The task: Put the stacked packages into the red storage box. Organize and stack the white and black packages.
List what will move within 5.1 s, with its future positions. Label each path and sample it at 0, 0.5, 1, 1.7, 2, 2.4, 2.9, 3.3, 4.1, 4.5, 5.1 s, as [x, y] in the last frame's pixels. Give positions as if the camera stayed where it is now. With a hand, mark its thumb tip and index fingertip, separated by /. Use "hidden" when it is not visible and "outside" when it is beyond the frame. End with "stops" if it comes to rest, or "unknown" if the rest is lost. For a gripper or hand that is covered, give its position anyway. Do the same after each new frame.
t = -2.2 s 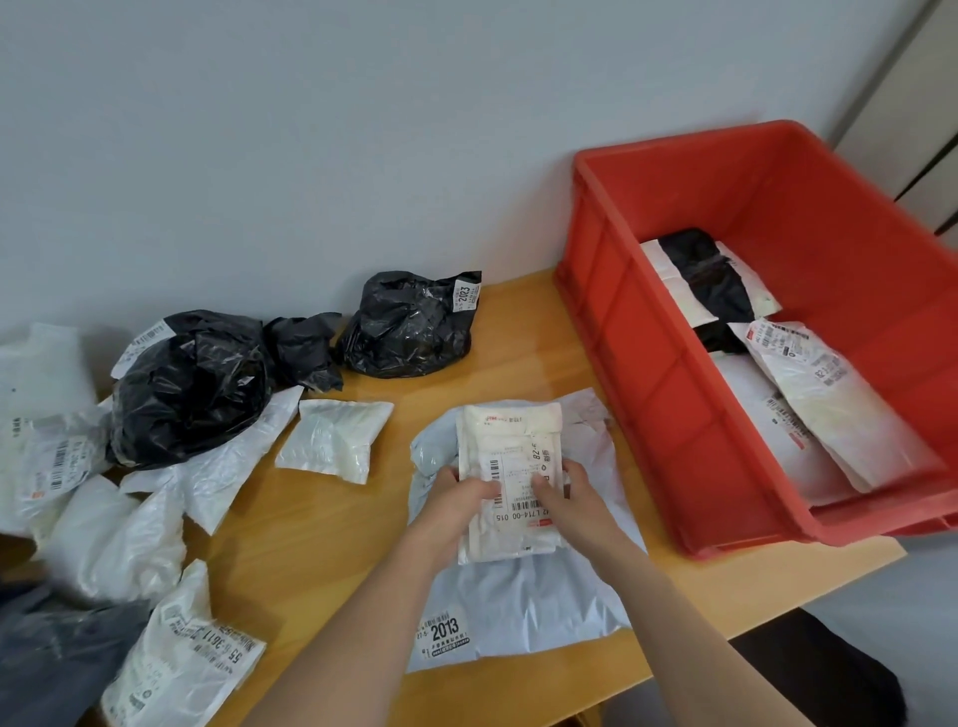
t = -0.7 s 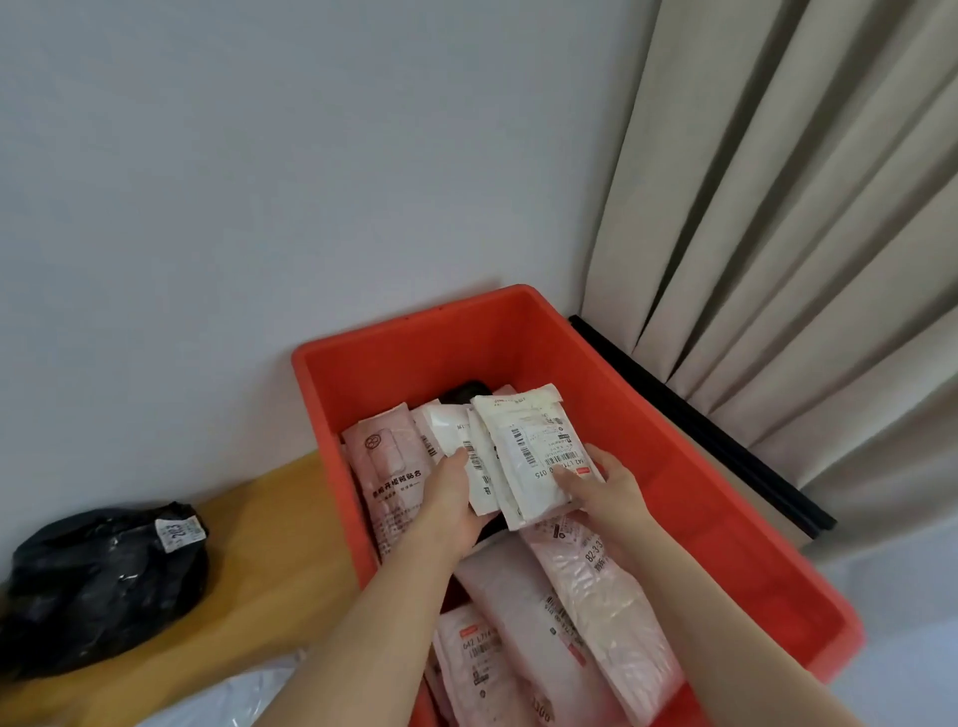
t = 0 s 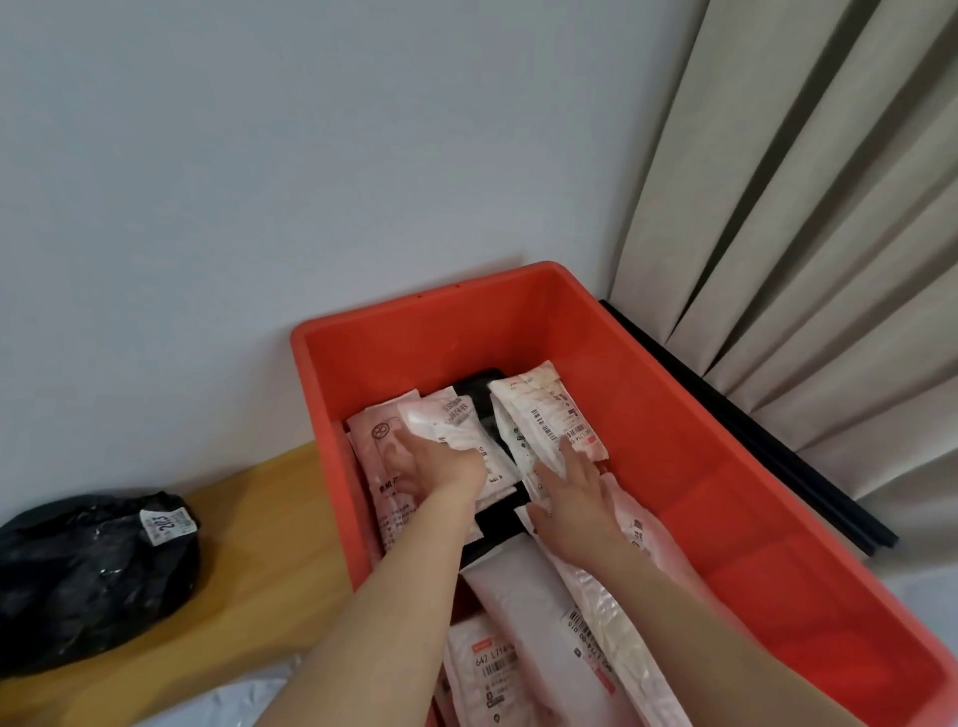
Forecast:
left hand: [459, 461]/[394, 431] [458, 454]/[459, 447] [343, 418]/[366, 385] outside outside outside outside outside outside outside outside
right hand: [533, 502]/[536, 459] [524, 521]/[487, 468] [472, 470]/[439, 410] outside outside outside outside outside outside outside outside

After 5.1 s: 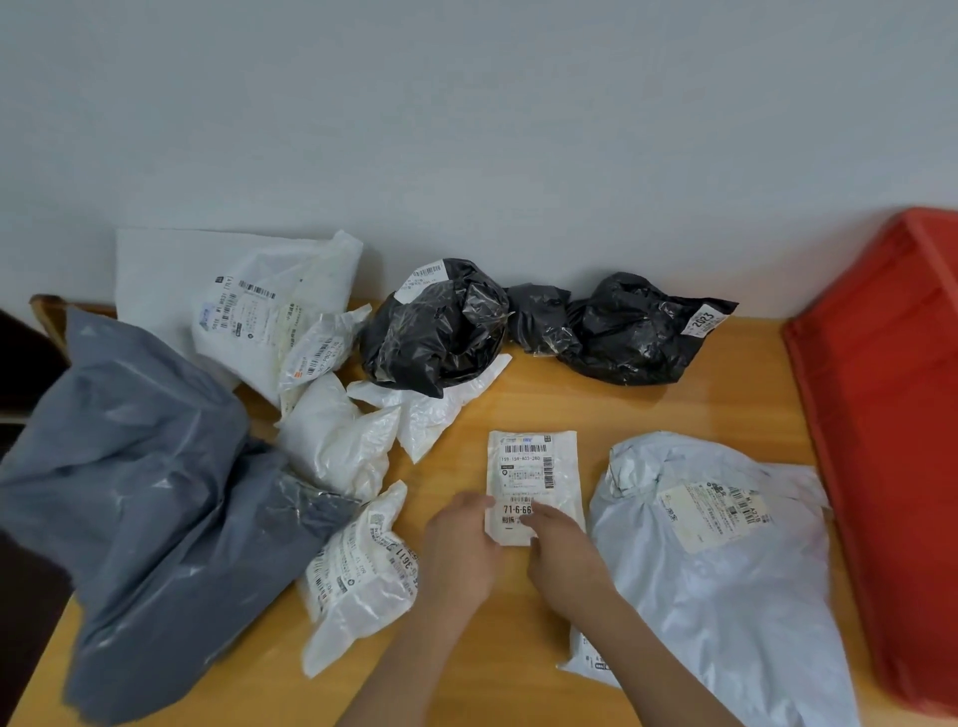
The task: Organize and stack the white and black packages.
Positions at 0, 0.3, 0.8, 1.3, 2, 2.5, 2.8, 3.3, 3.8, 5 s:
small white packet labeled 71-6-6611: [534, 486] [586, 418] [586, 418] [586, 418] [586, 418] [586, 418] [586, 418] [538, 416] [588, 368] [545, 463]
medium white mailer: [361, 577] [376, 562] [441, 525] [525, 506] [541, 495] [542, 488] [514, 551] [514, 537] [512, 528] [518, 540]
left hand: [482, 531]/[495, 490] [382, 558]/[339, 539] [466, 550]/[424, 507] [511, 531]/[531, 467] [519, 475]/[540, 449] [522, 491]/[534, 447] [508, 497]/[489, 497] [473, 503]/[456, 475] [437, 527]/[442, 526] [503, 523]/[489, 474]
right hand: [540, 538]/[517, 506] [428, 563]/[429, 534] [480, 524]/[476, 487] [548, 558]/[530, 487] [567, 515]/[558, 480] [525, 556]/[538, 503] [524, 572]/[505, 532] [549, 485]/[542, 453] [623, 434]/[622, 412] [526, 537]/[502, 489]

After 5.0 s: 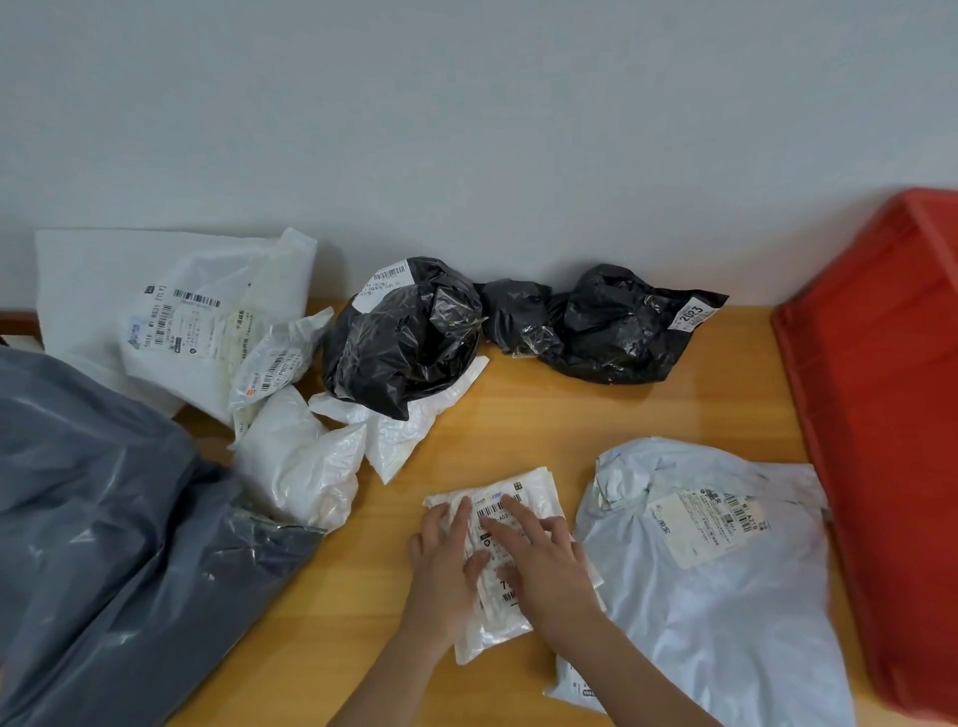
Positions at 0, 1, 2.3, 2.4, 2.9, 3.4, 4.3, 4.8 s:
small white packet labeled 71-6-6611: [516, 532] [514, 596] hidden hidden hidden hidden [574, 588] [574, 588]
medium white mailer: [494, 592] outside stops
white mailer with blue logo: [299, 462] [332, 493] [551, 544] [574, 570] [653, 568] [630, 556] [655, 582] [646, 564]
left hand: [484, 542]/[467, 489] [433, 506]/[398, 463] [480, 474]/[454, 424] [501, 486]/[480, 438] [623, 544]/[626, 488] [599, 561]/[594, 509] [600, 492]/[597, 497] [585, 514]/[564, 495]
right hand: [509, 557]/[482, 507] [495, 522]/[482, 504] [617, 466]/[616, 472] [647, 496]/[646, 500] [702, 554]/[694, 520] [622, 553]/[605, 523] [608, 559]/[610, 504] [615, 544]/[616, 495]

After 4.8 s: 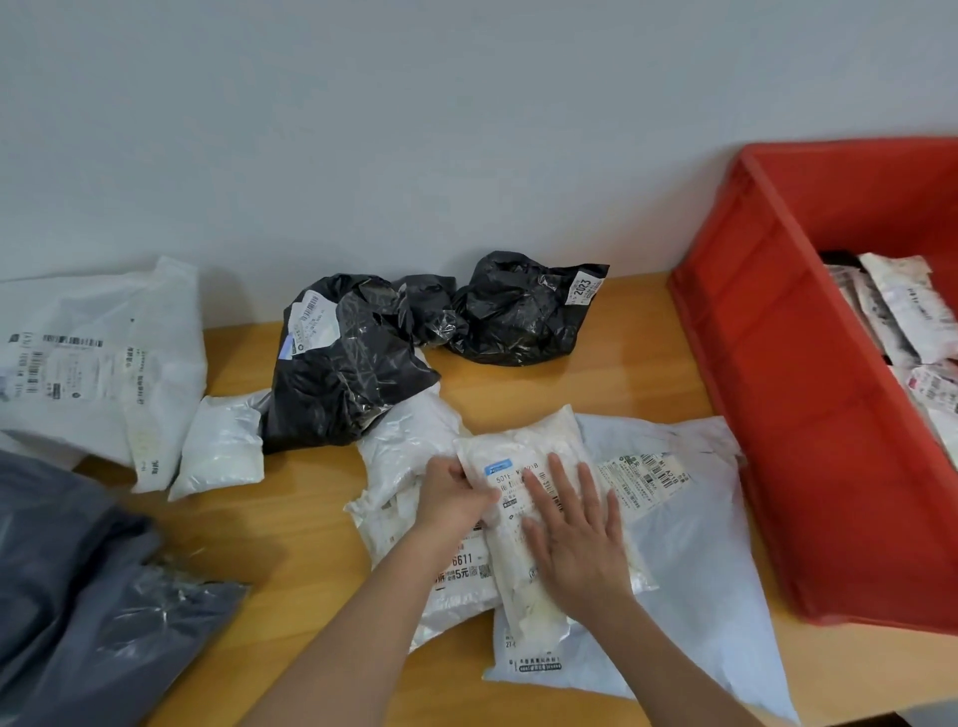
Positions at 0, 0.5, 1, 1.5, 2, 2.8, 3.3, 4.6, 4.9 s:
small white packet labeled 71-6-6611: [464, 562] [464, 562] [430, 589] [434, 540] [563, 504] [652, 350] outside [851, 249] [915, 227]
medium white mailer: [434, 600] [417, 629] [353, 724] outside [527, 594] [669, 455] outside hidden hidden
white mailer with blue logo: [546, 525] [556, 545] [556, 545] [556, 545] [556, 545] [657, 506] outside [858, 321] [892, 275]
left hand: [500, 491]/[479, 476] [438, 506]/[363, 521] [427, 553]/[410, 554] [413, 508]/[415, 489] [553, 479]/[512, 486] [618, 351]/[612, 348] [907, 218]/[854, 195] [837, 276]/[822, 275] [890, 268]/[856, 261]
right hand: [531, 514]/[529, 467] [499, 538]/[504, 492] [510, 516]/[504, 473] [509, 436]/[497, 422] [584, 455]/[624, 431] [657, 349]/[666, 315] outside/[937, 223] [867, 273]/[836, 296] [942, 264]/[923, 264]

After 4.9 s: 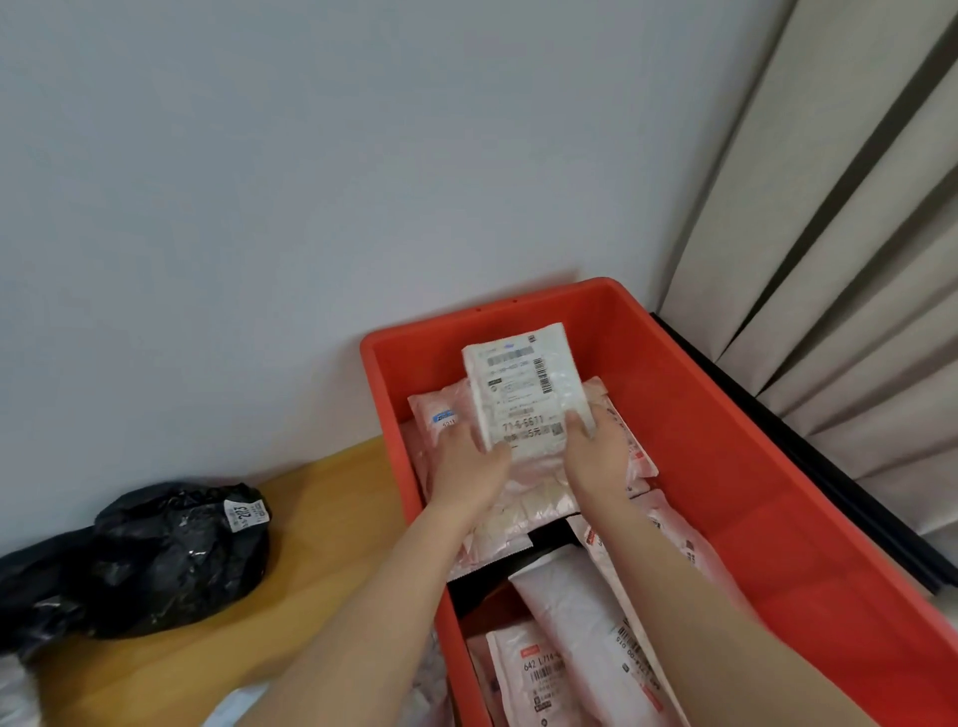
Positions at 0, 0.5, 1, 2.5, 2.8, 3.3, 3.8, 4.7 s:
small white packet labeled 71-6-6611: [527, 393] [578, 404] [595, 381] [460, 419] [459, 448] stops
medium white mailer: hidden [519, 438] [548, 429] [574, 396] stops
white mailer with blue logo: [486, 472] [467, 449] [492, 527] [492, 527] [492, 527] [492, 527] [492, 527] hidden
left hand: [514, 440]/[504, 424] [527, 512]/[505, 460] [550, 502]/[528, 472] [480, 441]/[488, 420] [404, 452]/[420, 433] [124, 640]/[158, 600] outside outside
right hand: [573, 414]/[562, 413] [538, 442]/[570, 397] [617, 427]/[622, 383] [559, 477]/[537, 460] [510, 469]/[485, 447] [261, 612]/[241, 580] outside/[85, 721] outside

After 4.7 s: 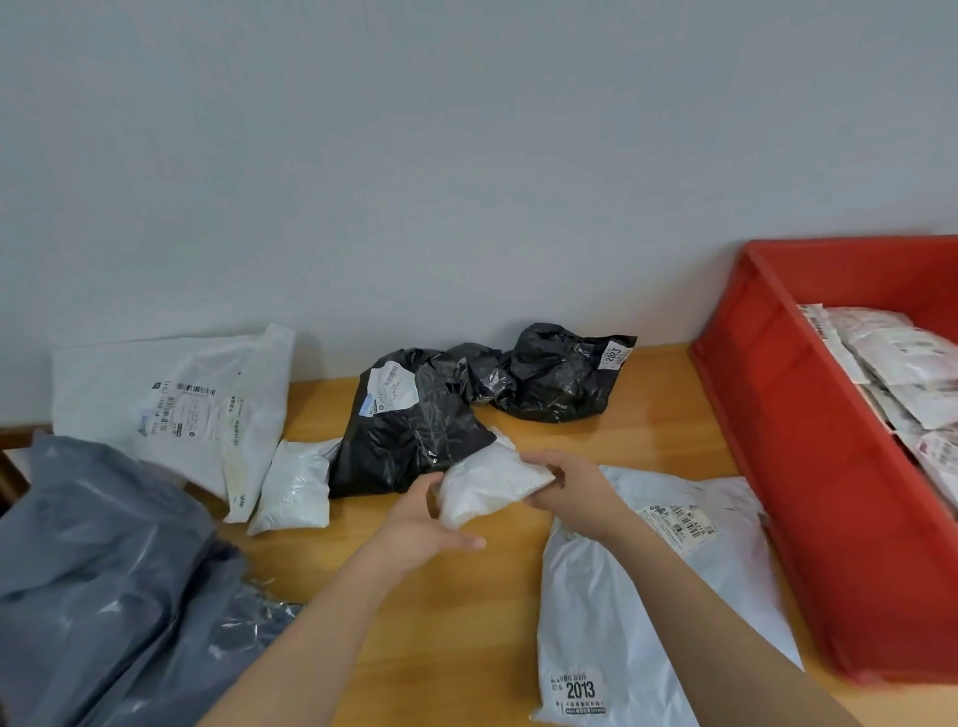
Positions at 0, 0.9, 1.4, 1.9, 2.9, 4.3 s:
glossy white padded mailer: [491, 480] [454, 610] [464, 614] [459, 619] [422, 641] [436, 617]
left hand: [485, 544]/[449, 475] [450, 573]/[436, 543] [461, 605]/[460, 557] [436, 577]/[436, 536] [447, 630]/[421, 578] [424, 594]/[404, 552]
right hand: [528, 503]/[519, 459] [478, 560]/[474, 530] [477, 610]/[479, 545] [466, 577]/[454, 542] [468, 618]/[443, 576] [467, 576]/[474, 541]

